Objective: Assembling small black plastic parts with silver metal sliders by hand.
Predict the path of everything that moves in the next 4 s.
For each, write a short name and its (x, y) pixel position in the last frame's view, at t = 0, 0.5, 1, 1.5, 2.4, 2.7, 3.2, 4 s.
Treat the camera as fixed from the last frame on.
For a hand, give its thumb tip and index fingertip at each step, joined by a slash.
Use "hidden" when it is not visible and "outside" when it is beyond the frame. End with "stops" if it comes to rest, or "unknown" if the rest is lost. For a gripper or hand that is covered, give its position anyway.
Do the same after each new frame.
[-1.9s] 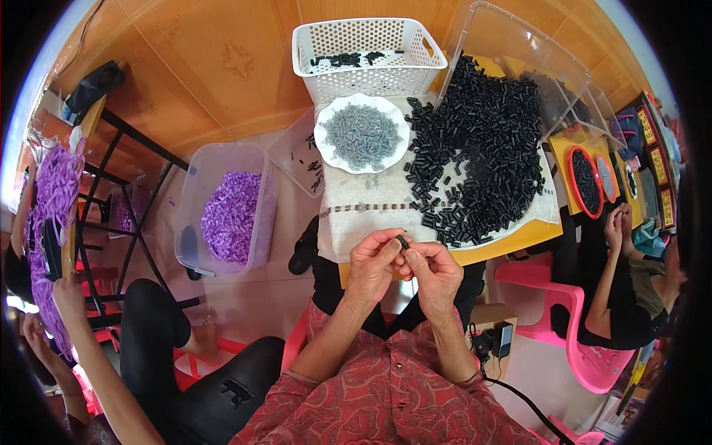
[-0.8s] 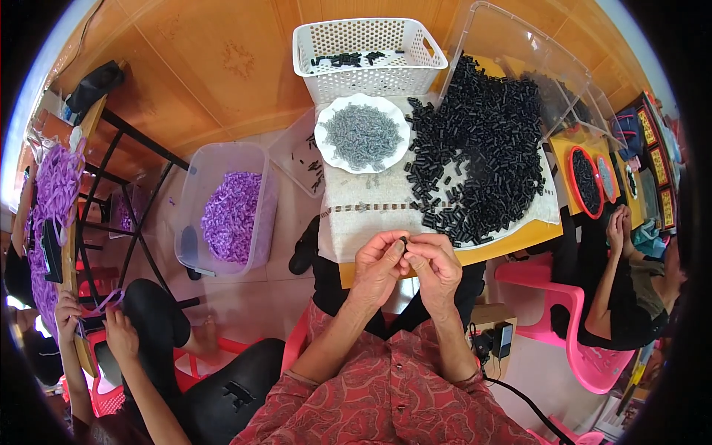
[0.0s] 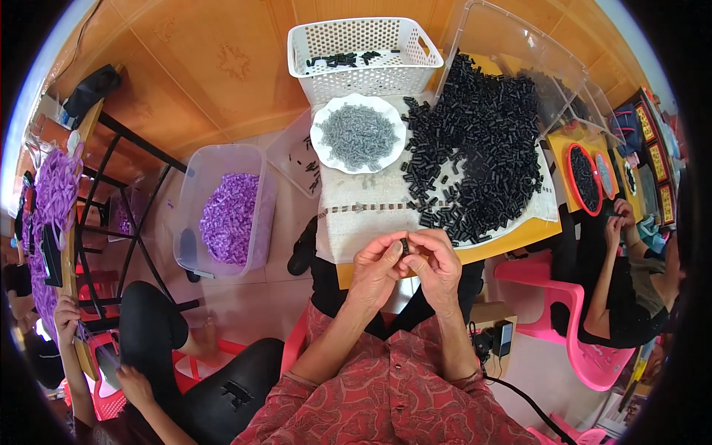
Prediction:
left hand: (396, 245)/(405, 232) (400, 246)/(400, 222) (406, 261)/(404, 231) (402, 250)/(401, 223) (362, 94)/(365, 93) (375, 198)/(378, 192) (386, 229)/(389, 223) (394, 240)/(399, 229)
right hand: (404, 258)/(413, 237) (406, 256)/(411, 234) (409, 257)/(415, 238) (409, 255)/(413, 233) (435, 239)/(434, 231) (457, 198)/(457, 191) (448, 187)/(449, 182) (411, 245)/(409, 234)

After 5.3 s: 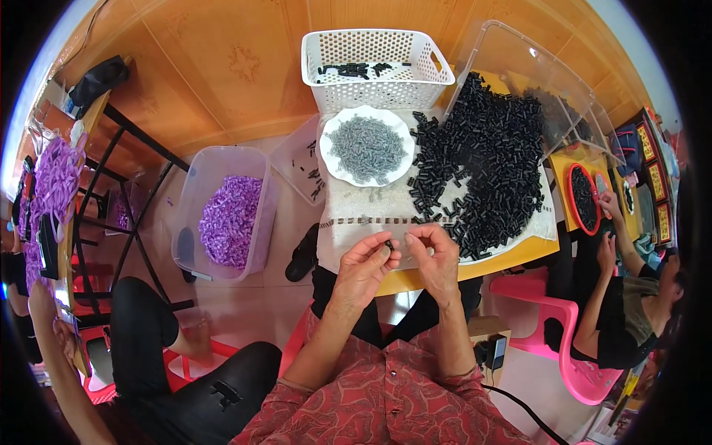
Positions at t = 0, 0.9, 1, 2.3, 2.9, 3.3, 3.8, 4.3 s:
small black plastic part: (389, 245) (393, 250) (394, 250) (400, 255) stops
left hand: (384, 251)/(389, 235) (384, 250)/(389, 241) (384, 250)/(389, 241) (390, 256)/(398, 245) stops
right hand: (410, 238)/(413, 234) (401, 260)/(404, 258) (401, 260)/(404, 259) (468, 231)/(469, 228) (464, 214)/(465, 210) (463, 216)/(463, 209) (462, 217)/(463, 209) (435, 244)/(438, 237)

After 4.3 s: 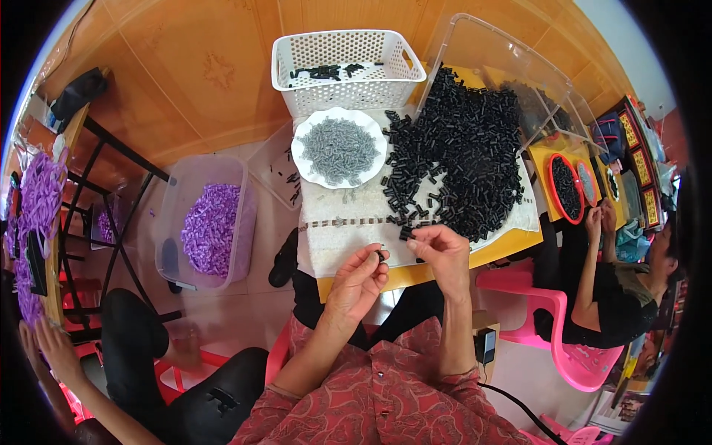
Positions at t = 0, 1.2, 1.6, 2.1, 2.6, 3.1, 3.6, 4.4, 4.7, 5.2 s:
small black plastic insert: (411, 237) (386, 262) (384, 261) (382, 262) hidden hidden hidden hidden hidden hidden
left hand: (372, 257)/(377, 246) (368, 258)/(373, 242) (367, 258)/(371, 243) (368, 261)/(372, 245) (367, 260)/(371, 246) (369, 260)/(373, 246) (371, 261)/(376, 247) (377, 267)/(384, 245) (381, 276)/(384, 246) (377, 267)/(381, 244)
right hand: (412, 243)/(415, 236) (386, 270)/(390, 261) (383, 269)/(386, 260) (382, 267)/(387, 262) (379, 270)/(386, 263) (380, 271)/(390, 267) (385, 273)/(393, 263) (384, 276)/(392, 256) stops

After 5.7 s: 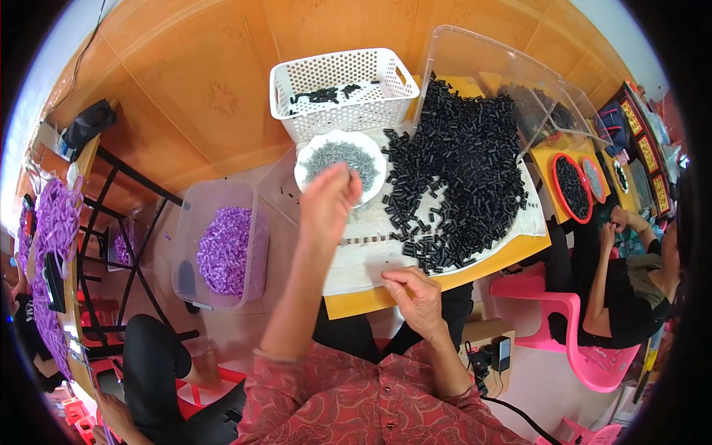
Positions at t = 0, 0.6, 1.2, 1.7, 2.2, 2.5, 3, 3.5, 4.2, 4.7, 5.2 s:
small black plastic part: hidden hidden hidden (413, 254) (392, 290) (399, 296) (401, 303) (393, 300) (351, 283) (348, 282) (358, 269)
left hand: (341, 173)/(345, 165) (320, 153)/(323, 146) (370, 269)/(374, 259) (383, 277)/(388, 267) (384, 291)/(391, 279) (389, 299)/(399, 284) (398, 309)/(404, 295) (389, 306)/(394, 291) (343, 284)/(348, 273) (341, 284)/(349, 275) (349, 271)/(357, 260)
right hand: (391, 282)/(390, 273) (419, 268)/(420, 263) (436, 230)/(434, 223) (420, 258)/(420, 256) (399, 293)/(399, 288) (406, 296)/(407, 293) (408, 303)/(408, 302) (398, 300)/(398, 300) (361, 246)/(352, 236) (382, 246)/(382, 243) (386, 252)/(386, 248)

